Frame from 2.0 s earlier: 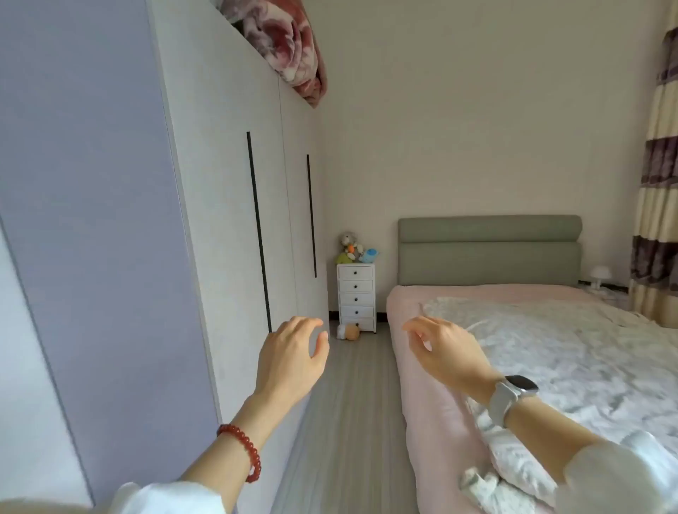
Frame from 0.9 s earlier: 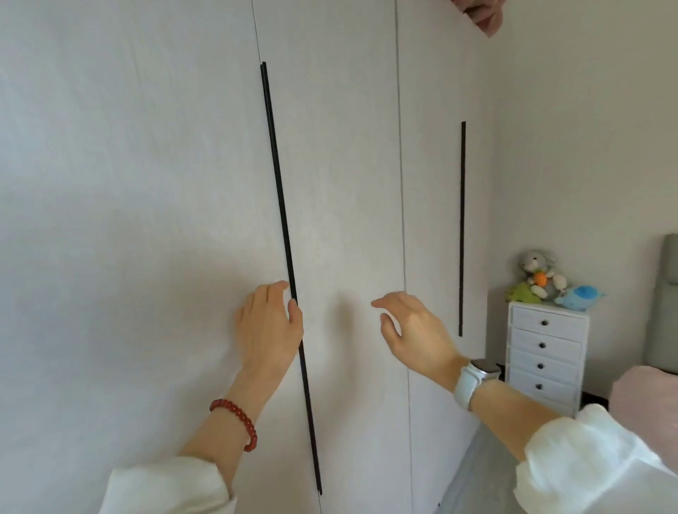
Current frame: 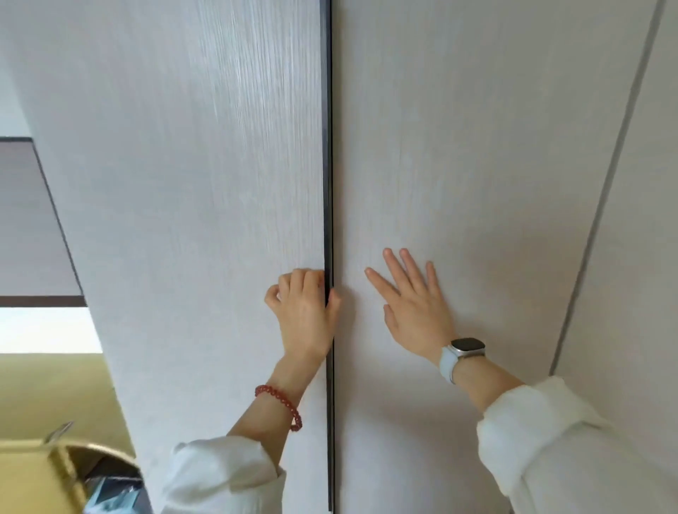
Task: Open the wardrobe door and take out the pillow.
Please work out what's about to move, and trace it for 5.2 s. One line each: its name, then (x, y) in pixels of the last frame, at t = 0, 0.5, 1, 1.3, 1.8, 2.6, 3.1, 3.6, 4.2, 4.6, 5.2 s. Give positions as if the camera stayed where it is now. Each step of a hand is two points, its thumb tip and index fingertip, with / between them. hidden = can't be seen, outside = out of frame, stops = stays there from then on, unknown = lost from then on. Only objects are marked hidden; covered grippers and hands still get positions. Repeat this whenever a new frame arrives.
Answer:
wardrobe door with black handle: (201, 244) (100, 357) outside outside stops
plain wardrobe door: (466, 244) (466, 244) (466, 244) (466, 244) (466, 244) (448, 265) (663, 306) outside outside stops
Hello Kitty pillow: hidden (255, 167) (255, 167) (255, 167) (255, 167) (255, 167) (255, 167) (255, 167) (255, 167) (255, 167) (291, 146)
left hand: (328, 293)/(323, 286) (112, 454)/(104, 420) outside outside (289, 303)/(281, 268) (362, 301)/(364, 244) (607, 400)/outside outside (453, 241)/(476, 215) (317, 167)/(312, 123) (295, 154)/(306, 137)
right hand: (389, 306)/(373, 268) (239, 509)/(202, 464) outside (121, 498)/(83, 470) (371, 335)/(352, 309) (435, 357)/(428, 315) outside outside (588, 319)/(583, 267) (379, 171)/(380, 137) (372, 165)/(370, 150)

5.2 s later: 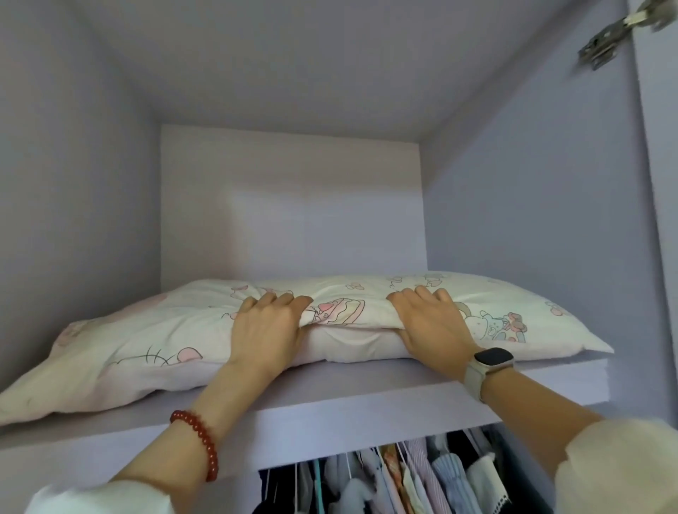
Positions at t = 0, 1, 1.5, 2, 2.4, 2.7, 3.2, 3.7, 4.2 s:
plain wardrobe door: (662, 159) (662, 159) (662, 159) (662, 159) outside outside outside stops

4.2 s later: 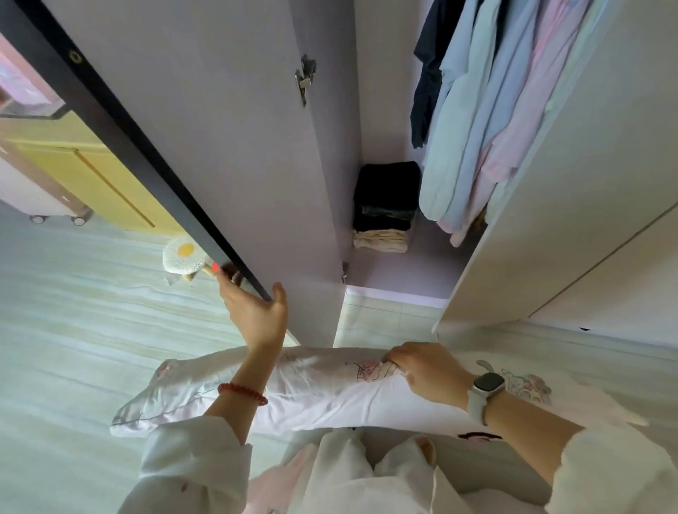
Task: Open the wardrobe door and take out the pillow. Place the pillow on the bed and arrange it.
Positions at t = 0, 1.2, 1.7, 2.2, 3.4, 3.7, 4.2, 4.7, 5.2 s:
wardrobe door with black handle: (222, 138) (431, 56) (435, 69) (435, 69) hidden hidden hidden hidden hidden
Hello Kitty pillow: (376, 392) (503, 322) (484, 308) (352, 359) outside hidden hidden hidden hidden
left hand: (278, 284)/(229, 263) (493, 208)/(491, 155) (486, 285)/(506, 267) (376, 322)/(385, 340) unknown
right hand: (404, 357)/(380, 357) (539, 314)/(519, 303) (529, 313)/(516, 296) (370, 447)/(395, 412) unknown

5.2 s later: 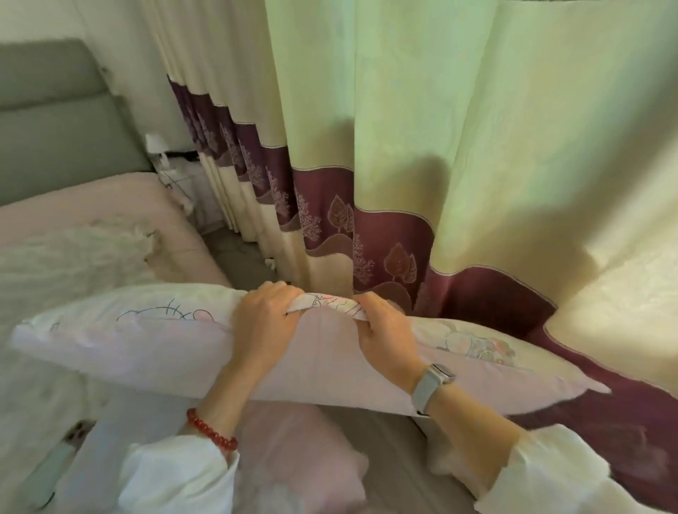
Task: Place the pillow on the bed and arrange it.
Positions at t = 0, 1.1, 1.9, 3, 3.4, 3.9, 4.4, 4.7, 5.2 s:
Hello Kitty pillow: (318, 350) (157, 160) (112, 126) (70, 166) (68, 177) (36, 178) (49, 183) (50, 172) (53, 175)
left hand: (299, 298)/(298, 304) (134, 135)/(129, 131) (86, 103)/(84, 104) (80, 179)/(73, 195) (69, 193)/(67, 203) (37, 198)/(33, 209) (71, 192)/(65, 204) (72, 176)/(67, 186) (92, 172)/(70, 179)
right hand: (357, 308)/(351, 301) (165, 131)/(163, 133) (107, 103)/(109, 107) (92, 155)/(90, 158) (76, 167)/(86, 170) (43, 161)/(50, 163) (78, 169)/(86, 174) (77, 157)/(84, 161) (92, 169)/(85, 169)

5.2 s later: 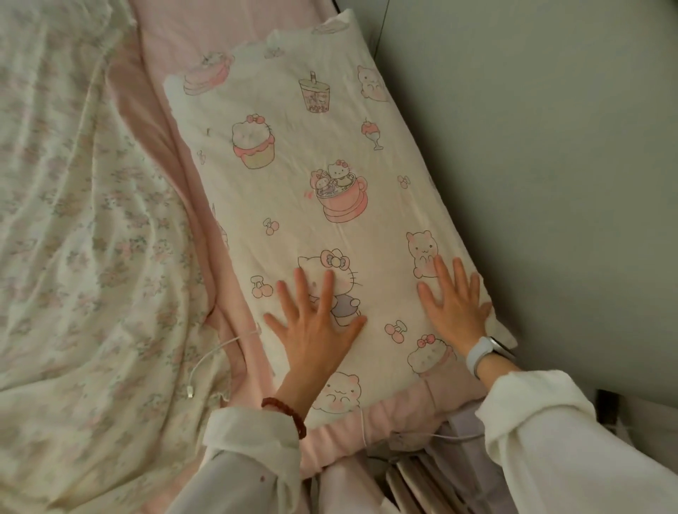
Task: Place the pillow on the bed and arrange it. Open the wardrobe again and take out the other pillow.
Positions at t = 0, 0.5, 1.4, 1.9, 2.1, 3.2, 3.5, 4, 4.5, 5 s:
Hello Kitty pillow: (328, 228) (320, 245) hidden hidden hidden hidden hidden hidden hidden hidden
left hand: (365, 313)/(327, 267) (220, 366)/(193, 334) unknown
right hand: (419, 284)/(434, 256) (309, 326)/(312, 295) unknown

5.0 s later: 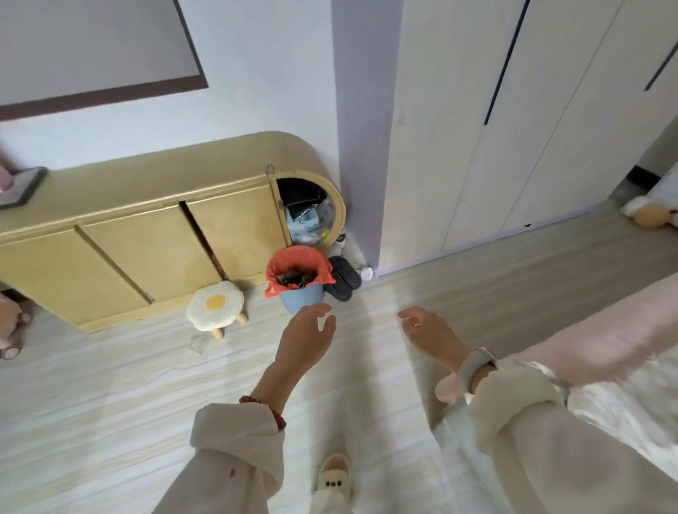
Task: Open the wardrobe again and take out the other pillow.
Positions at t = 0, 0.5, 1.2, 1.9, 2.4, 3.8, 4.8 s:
wardrobe door with black handle: (604, 111) (604, 111) (604, 111) (604, 111) outside outside outside
left hand: (330, 315)/(329, 305) (488, 183)/(490, 184) (636, 72)/(638, 73) outside outside outside outside
right hand: (405, 320)/(396, 315) (527, 212)/(522, 213) (664, 92)/(657, 92) outside outside outside outside

